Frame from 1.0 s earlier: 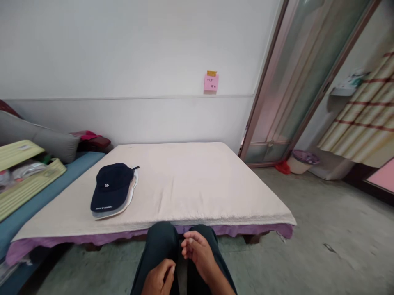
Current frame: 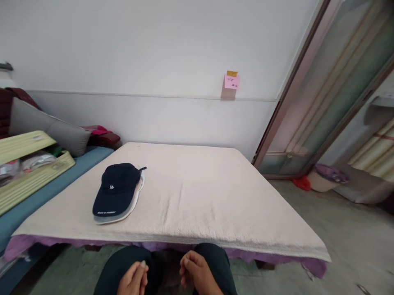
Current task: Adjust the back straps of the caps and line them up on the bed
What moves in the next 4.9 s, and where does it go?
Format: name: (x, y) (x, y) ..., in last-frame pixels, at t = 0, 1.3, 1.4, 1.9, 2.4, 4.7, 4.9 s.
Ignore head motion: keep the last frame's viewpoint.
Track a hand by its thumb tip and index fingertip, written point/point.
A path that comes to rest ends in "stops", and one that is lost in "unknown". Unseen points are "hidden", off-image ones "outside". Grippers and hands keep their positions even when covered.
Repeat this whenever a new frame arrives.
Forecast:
navy blue baseball cap: (116, 188) (116, 188) (116, 188) (116, 188) (116, 188) (187, 215) (187, 219)
left hand: (150, 255)/(151, 269) (148, 174)/(175, 203) (148, 174)/(175, 203) (167, 198)/(167, 208) (120, 229)/(118, 227) unknown
right hand: (183, 254)/(183, 262) (258, 174)/(226, 197) (259, 174)/(226, 197) (211, 196)/(208, 203) (201, 223)/(202, 229) (202, 199)/(197, 199) (202, 193)/(201, 193)

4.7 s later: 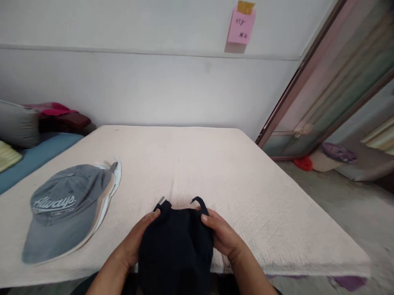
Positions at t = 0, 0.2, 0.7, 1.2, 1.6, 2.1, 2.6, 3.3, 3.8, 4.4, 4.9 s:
navy blue baseball cap: (176, 248) (176, 253) (182, 243) (183, 244) (184, 239) (187, 239) (187, 240) (189, 244) stops
right hand: (201, 218)/(192, 214) (201, 204)/(199, 203) (209, 184)/(201, 186) (193, 195)/(187, 200) (204, 190)/(198, 195) (193, 199)/(190, 210) (192, 201)/(191, 213) (194, 204)/(195, 213) (195, 202)/(193, 202) (196, 207)/(195, 201) (197, 205)/(198, 211)

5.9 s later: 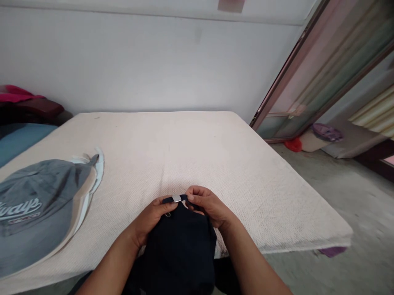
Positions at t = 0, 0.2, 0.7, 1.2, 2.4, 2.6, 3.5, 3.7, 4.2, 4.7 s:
navy blue baseball cap: (180, 247) (179, 250) (179, 249) (180, 250) (179, 254) (180, 256) (166, 231) (173, 227) (178, 202) (176, 186)
left hand: (180, 204)/(185, 200) (180, 206)/(181, 202) (178, 206)/(180, 205) (180, 210)/(183, 205) (171, 195)/(183, 216) (182, 208)/(182, 223) (146, 182)/(151, 184) (144, 181)/(160, 184) (152, 185)/(157, 180) (142, 181)/(145, 168)
right hand: (188, 196)/(191, 201) (187, 199)/(191, 203) (187, 200)/(190, 203) (186, 202)/(188, 205) (183, 211)/(184, 206) (180, 213)/(183, 210) (191, 199)/(185, 197) (198, 188)/(193, 183) (208, 181)/(200, 187) (207, 201)/(202, 196)

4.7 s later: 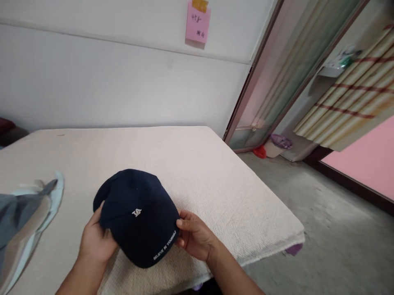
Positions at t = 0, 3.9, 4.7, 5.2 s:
navy blue baseball cap: (137, 214) (217, 157) stops
gray "Always" baseball cap: (15, 215) (91, 248) (140, 247) (135, 257)
right hand: (176, 222)/(173, 217) (129, 221)/(129, 214) (167, 212)/(156, 227) (150, 243)/(146, 236)

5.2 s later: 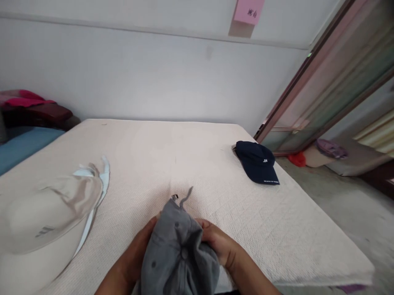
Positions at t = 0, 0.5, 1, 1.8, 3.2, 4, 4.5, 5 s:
gray "Always" baseball cap: (179, 252) (179, 256) (181, 263) (186, 270) (184, 274) (185, 275) stops
left hand: (170, 225)/(172, 217) (161, 223)/(167, 209) (171, 211)/(174, 211) (175, 210)/(174, 220) (176, 213)/(173, 224) (179, 215)/(175, 227) (178, 217)/(175, 226) (182, 219)/(178, 226)
right hand: (193, 243)/(187, 235) (202, 197)/(198, 198) (206, 199)/(205, 196) (185, 210)/(182, 219) (183, 212)/(185, 218) (183, 213)/(186, 219) (182, 219)/(179, 215) (190, 209)/(190, 207)

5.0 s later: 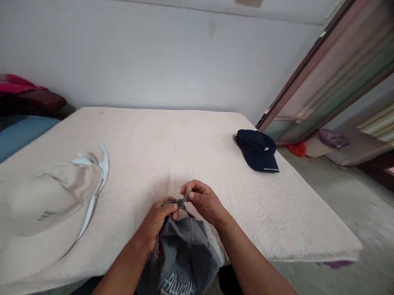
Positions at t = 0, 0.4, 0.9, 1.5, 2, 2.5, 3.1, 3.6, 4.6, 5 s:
left hand: (181, 204)/(177, 211) (179, 204)/(178, 203) (184, 206)/(181, 206) (186, 207)/(183, 206) (185, 206)/(182, 207) (186, 206)/(185, 206) (189, 211)/(186, 212) (186, 209)/(184, 209) (183, 204)/(181, 207) (183, 204)/(181, 207)
right hand: (189, 194)/(189, 192) (188, 198)/(189, 195) (185, 203)/(186, 201) (185, 204)/(185, 200) (189, 204)/(189, 199) (188, 205)/(188, 200) (189, 209)/(188, 204) (187, 209)/(186, 205) (184, 210)/(184, 203) (186, 210)/(183, 204)

